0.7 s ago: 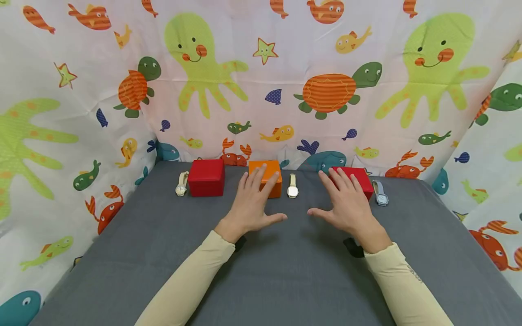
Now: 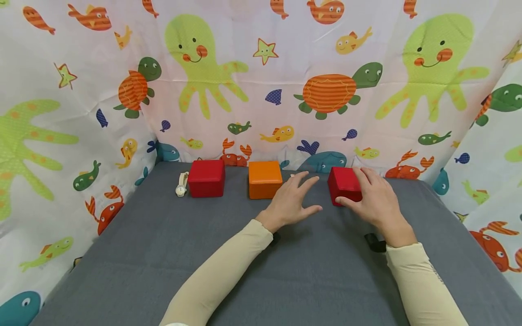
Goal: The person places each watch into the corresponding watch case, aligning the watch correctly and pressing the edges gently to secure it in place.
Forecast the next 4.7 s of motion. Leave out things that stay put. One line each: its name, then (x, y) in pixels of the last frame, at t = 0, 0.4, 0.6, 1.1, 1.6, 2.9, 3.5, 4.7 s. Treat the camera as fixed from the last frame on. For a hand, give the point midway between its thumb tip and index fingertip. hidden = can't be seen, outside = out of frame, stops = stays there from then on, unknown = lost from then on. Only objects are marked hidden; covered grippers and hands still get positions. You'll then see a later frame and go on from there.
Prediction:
red watch case: (346, 186) (346, 186) (346, 186) (349, 185) (350, 186) (346, 191) (342, 200) (343, 208)
left hand: (320, 193) (334, 193) (339, 191) (343, 190) (345, 188) (335, 190) (332, 199) (328, 210)
right hand: (347, 185) (357, 185) (358, 186) (359, 188) (362, 189) (354, 197) (351, 205) (354, 214)

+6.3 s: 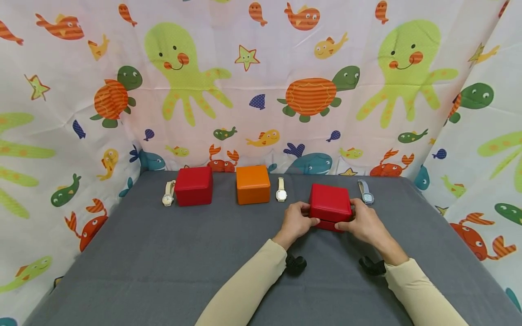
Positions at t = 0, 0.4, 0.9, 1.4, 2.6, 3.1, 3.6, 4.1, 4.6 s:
right hand: (342, 213) (342, 212) (335, 214) (332, 217) (335, 216) (334, 214) (335, 202) (336, 190) (338, 177)

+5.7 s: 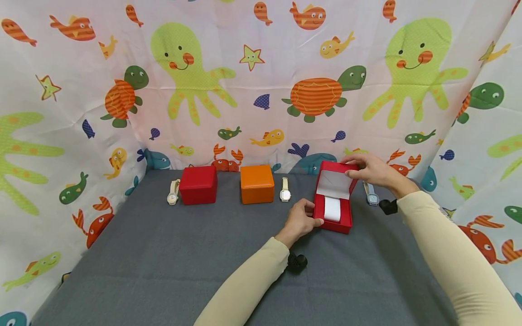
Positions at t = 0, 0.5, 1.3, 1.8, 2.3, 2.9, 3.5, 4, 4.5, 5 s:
blue-gray watch: (372, 197) (372, 197) (372, 197) (372, 197) (371, 194) (372, 198) (369, 197) (367, 199) (354, 207) (340, 208)
left hand: (320, 213) (319, 213) (334, 209) (338, 209) (335, 208) (336, 209) (335, 202) (329, 205) (330, 211) (328, 213)
right hand: (344, 169) (350, 167) (368, 186) (370, 192) (371, 193) (372, 194) (369, 193) (370, 192) (358, 197) (344, 197)

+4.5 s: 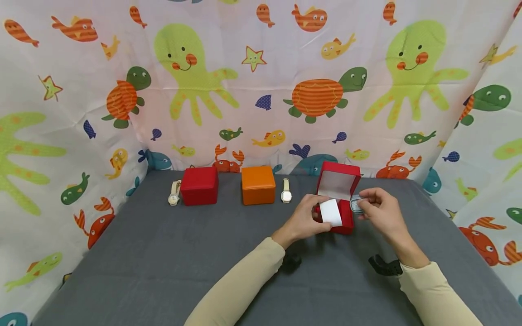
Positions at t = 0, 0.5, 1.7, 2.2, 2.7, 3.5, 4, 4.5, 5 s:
blue-gray watch: (357, 206) (344, 207) (332, 202) (333, 200) (332, 200) (330, 200) (334, 209) (336, 211) (338, 213)
white watch cushion: (330, 213) (330, 215) (323, 205) (323, 204) (322, 203) (321, 202) (325, 208) (328, 210) (330, 212)
left hand: (332, 210) (330, 213) (322, 203) (322, 204) (321, 203) (320, 201) (323, 206) (325, 208) (327, 210)
right hand: (359, 196) (346, 197) (333, 205) (335, 203) (335, 203) (335, 204) (337, 206) (341, 207) (342, 209)

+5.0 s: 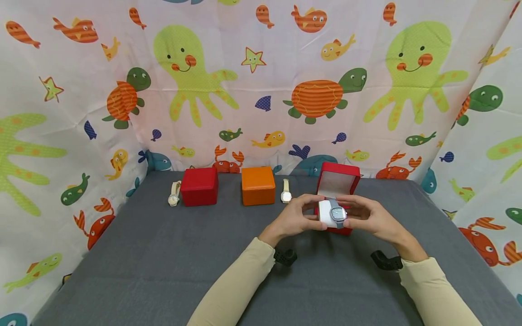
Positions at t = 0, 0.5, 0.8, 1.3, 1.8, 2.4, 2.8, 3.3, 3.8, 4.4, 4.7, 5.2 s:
blue-gray watch: (338, 214) (337, 213) (333, 214) (331, 216) (330, 216) (330, 212) (331, 211) (333, 211) (332, 211) (334, 207) (334, 205) (335, 203)
right hand: (342, 209) (340, 209) (336, 211) (333, 212) (331, 212) (331, 213) (331, 211) (333, 209) (332, 210) (335, 211) (336, 208) (337, 206)

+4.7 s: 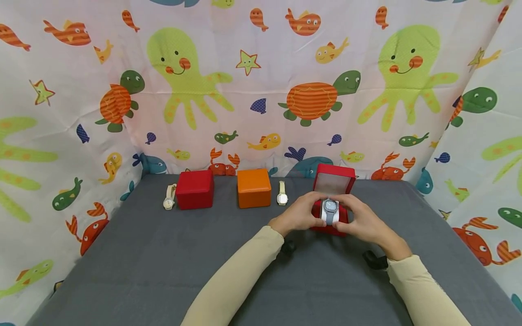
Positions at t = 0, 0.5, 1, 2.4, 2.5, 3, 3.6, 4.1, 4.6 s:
left hand: (329, 209) (330, 207) (328, 208) (318, 212) stops
right hand: (332, 210) (332, 208) (332, 209) (346, 174) (345, 172) (344, 174) (345, 191) (344, 205) (340, 218)

